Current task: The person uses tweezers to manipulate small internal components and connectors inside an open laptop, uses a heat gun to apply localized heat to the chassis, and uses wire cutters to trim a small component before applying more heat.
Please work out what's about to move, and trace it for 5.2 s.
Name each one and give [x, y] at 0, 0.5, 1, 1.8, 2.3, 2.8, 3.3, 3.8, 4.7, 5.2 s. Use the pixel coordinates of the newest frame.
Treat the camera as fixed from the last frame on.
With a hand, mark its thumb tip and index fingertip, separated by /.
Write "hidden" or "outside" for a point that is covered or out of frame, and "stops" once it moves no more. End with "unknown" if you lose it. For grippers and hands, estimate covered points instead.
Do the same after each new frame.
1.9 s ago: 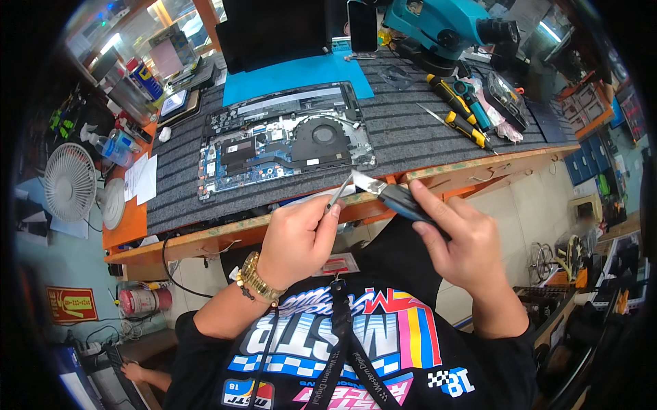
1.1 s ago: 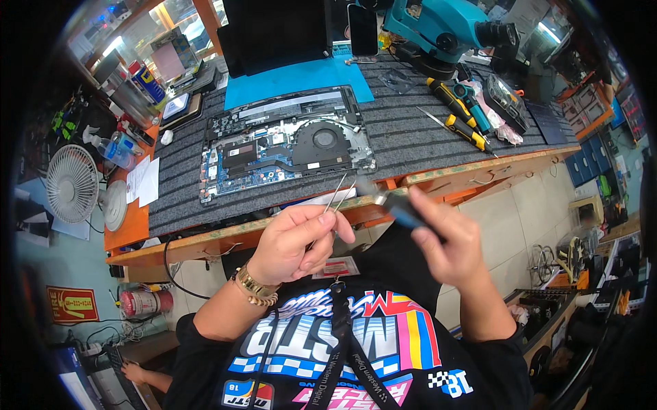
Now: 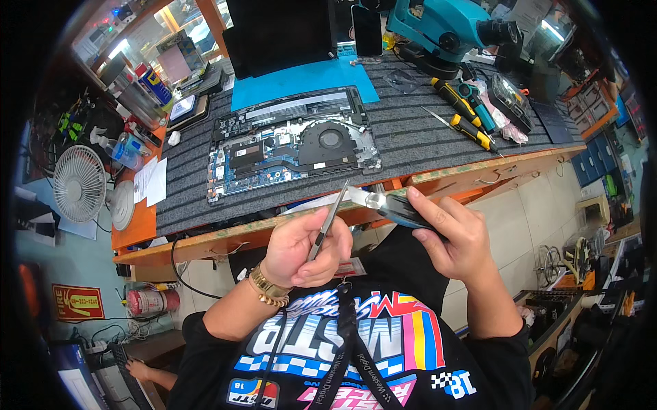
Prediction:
metal tweezers: [327, 222] [327, 225] [325, 224] [324, 223] [337, 203] [337, 207] [330, 193] [325, 211] [357, 235] [350, 242]
blue and black utility knife: [398, 210] [382, 217] [392, 209] [395, 210] [410, 201] [433, 206] [403, 223] [421, 222] [443, 131] [443, 131]
left hand: [316, 204]/[341, 255] [317, 207]/[337, 258] [317, 205]/[337, 256] [315, 206]/[334, 257] [332, 205]/[343, 232] [344, 207]/[347, 201] [358, 202]/[359, 196] [340, 214]/[332, 221] [348, 247]/[345, 238] [343, 255]/[346, 253]
right hand: [415, 232]/[409, 188] [408, 239]/[395, 197] [414, 232]/[408, 187] [418, 233]/[411, 191] [427, 219]/[425, 177] [442, 222]/[439, 188] [424, 228]/[403, 229] [413, 230]/[419, 238] [362, 246]/[364, 229] [369, 249]/[365, 247]

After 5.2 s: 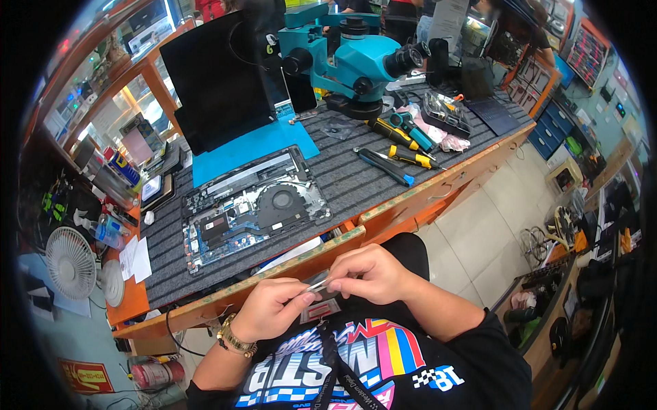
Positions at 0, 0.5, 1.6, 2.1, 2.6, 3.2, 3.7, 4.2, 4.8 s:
metal tweezers: [317, 286] [311, 286] [297, 283] [302, 276] [305, 287] hidden hidden hidden hidden
teal and black handheld air blower gun: [411, 129] [411, 129] [446, 156] [402, 184] [344, 202] [312, 251] [275, 268] [249, 292] [233, 305]
left hand: [313, 298]/[317, 296] [308, 294]/[297, 295] [298, 290]/[296, 283] [306, 284]/[295, 293] [313, 291]/[299, 299] [325, 295]/[324, 299] [281, 300]/[280, 302] [258, 310]/[257, 313] [229, 324]/[225, 334]
right hand: [334, 288]/[331, 287] [329, 287]/[337, 278] [448, 175]/[458, 154] [409, 209]/[414, 170] [365, 213]/[350, 178] [343, 251]/[313, 230] [305, 273]/[278, 246] [271, 284]/[255, 278] [256, 297]/[247, 297]

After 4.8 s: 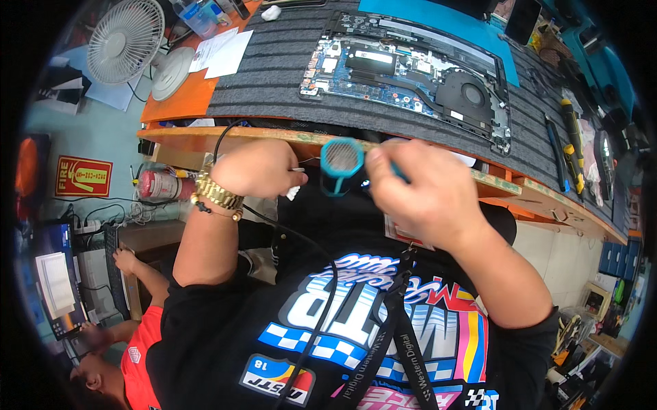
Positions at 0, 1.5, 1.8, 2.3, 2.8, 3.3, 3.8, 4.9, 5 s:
metal tweezers: hidden hidden hidden hidden [431, 209] [431, 185] hidden hidden hidden
teal and black handheld air blower gun: [349, 167] [566, 226] [559, 224] [551, 242] [579, 203] [571, 182] [588, 161] [479, 234] [454, 212]
left hand: [298, 179]/[284, 188] [479, 245]/[474, 238] [479, 255]/[472, 249] [472, 263]/[451, 256] [434, 216]/[428, 211] [440, 194]/[434, 188] [444, 192]/[432, 187] [419, 224]/[412, 219] [413, 222]/[405, 217]
right hand: [384, 176]/[378, 169] [564, 242]/[582, 225] [553, 244]/[569, 228] [545, 244]/[574, 226] [569, 216]/[599, 207] [567, 195]/[595, 184] [588, 183]/[606, 169] [473, 242]/[508, 207] [467, 235]/[492, 202]

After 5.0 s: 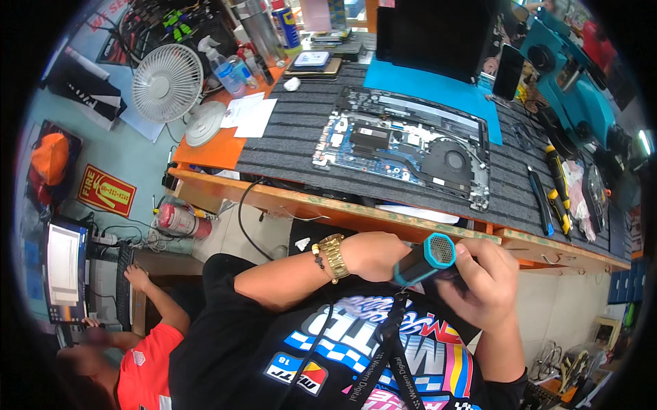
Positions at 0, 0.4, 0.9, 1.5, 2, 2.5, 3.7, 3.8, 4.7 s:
teal and black handheld air blower gun: [429, 262] [557, 271] [481, 267] [535, 256] [566, 286] [420, 233] [539, 289] [533, 284] [572, 177]
left hand: [403, 273]/[397, 270] [392, 265]/[385, 263] [409, 276]/[405, 271] [386, 266]/[385, 263] [396, 264]/[394, 261] [352, 248]/[353, 244] [383, 263]/[385, 256] [385, 265]/[388, 258] [434, 267]/[433, 268]
right hand: [443, 281]/[459, 253] [555, 293]/[571, 271] [477, 287]/[504, 260] [533, 280]/[550, 257] [559, 301]/[576, 289] [432, 249]/[443, 234] [538, 306]/[558, 290] [530, 302]/[551, 280] [567, 188]/[580, 190]

